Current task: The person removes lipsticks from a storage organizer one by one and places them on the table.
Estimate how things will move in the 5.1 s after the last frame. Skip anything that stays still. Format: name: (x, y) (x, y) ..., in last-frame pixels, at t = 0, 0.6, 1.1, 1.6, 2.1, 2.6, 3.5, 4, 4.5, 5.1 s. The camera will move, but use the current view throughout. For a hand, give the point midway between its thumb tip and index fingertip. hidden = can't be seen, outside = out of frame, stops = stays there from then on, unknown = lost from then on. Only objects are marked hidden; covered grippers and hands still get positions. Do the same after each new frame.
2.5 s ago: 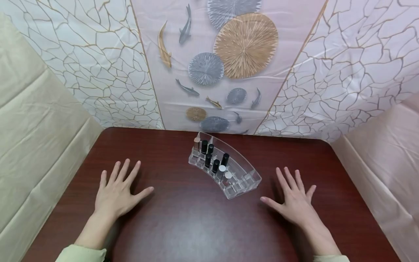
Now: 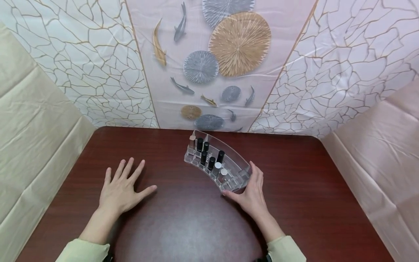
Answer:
clear curved acrylic lipstick organizer: (217, 163) (219, 162) (219, 163) (218, 163) (218, 163) (215, 162) (210, 159) stops
rose-gold square lipstick: (192, 143) (193, 144) (190, 149) (188, 152) (188, 152) (184, 155) stops
black cylindrical lipstick: (200, 145) (200, 145) (199, 149) (197, 152) (196, 152) (193, 154) stops
slim black lipstick with gold band: (206, 147) (207, 147) (206, 151) (204, 152) (204, 152) (201, 154) stops
right hand: (241, 175) (243, 174) (245, 173) (247, 171) (247, 173) (245, 168) (242, 161) stops

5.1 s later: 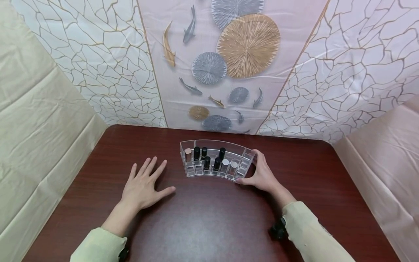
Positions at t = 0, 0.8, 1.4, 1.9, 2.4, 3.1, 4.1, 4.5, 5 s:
rose-gold square lipstick: (188, 155) (188, 155) (188, 154) (188, 154) (188, 154) (188, 154) (187, 153) (184, 151) (175, 165)

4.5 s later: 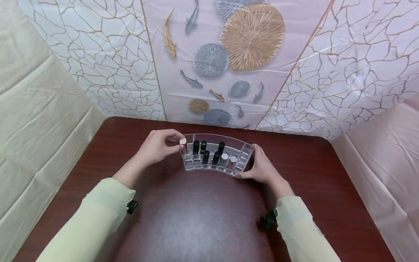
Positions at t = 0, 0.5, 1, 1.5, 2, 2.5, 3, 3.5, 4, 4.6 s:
rose-gold square lipstick: (183, 146) (174, 159) (167, 176) (161, 188) (158, 196) stops
left hand: (188, 143) (179, 157) (171, 174) (166, 187) (164, 195) (164, 196) (169, 184) (182, 162) (192, 149) (200, 145)

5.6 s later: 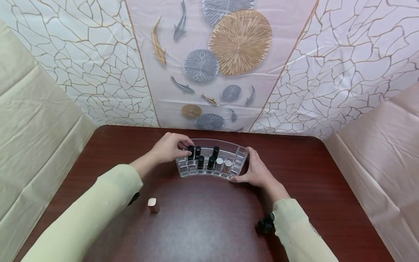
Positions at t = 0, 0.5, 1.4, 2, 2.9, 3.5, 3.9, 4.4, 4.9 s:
black cylindrical lipstick: (191, 153) (189, 151) (181, 166) (178, 182) (174, 200) stops
left hand: (197, 149) (195, 147) (187, 162) (184, 179) (179, 197) (178, 201) (179, 201) (181, 194) (186, 180)

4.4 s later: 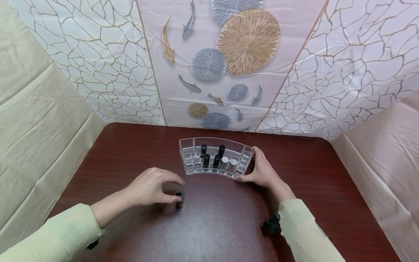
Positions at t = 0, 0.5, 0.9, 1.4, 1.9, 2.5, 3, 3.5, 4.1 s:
left hand: (187, 191) (192, 178) (197, 167) (202, 155) (205, 148) (207, 147) (209, 149) (209, 150) (205, 148)

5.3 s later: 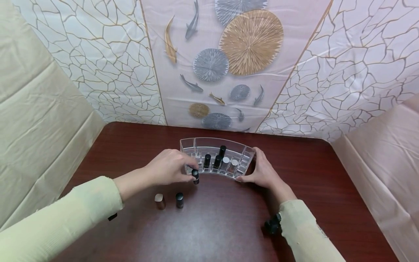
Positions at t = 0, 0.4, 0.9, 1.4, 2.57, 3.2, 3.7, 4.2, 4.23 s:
slim black lipstick with gold band: (195, 176) (197, 187) (197, 196) (198, 199) stops
left hand: (201, 174) (201, 184) (200, 193) (201, 197) (202, 196) (205, 173) (207, 162) (210, 158) (210, 158)

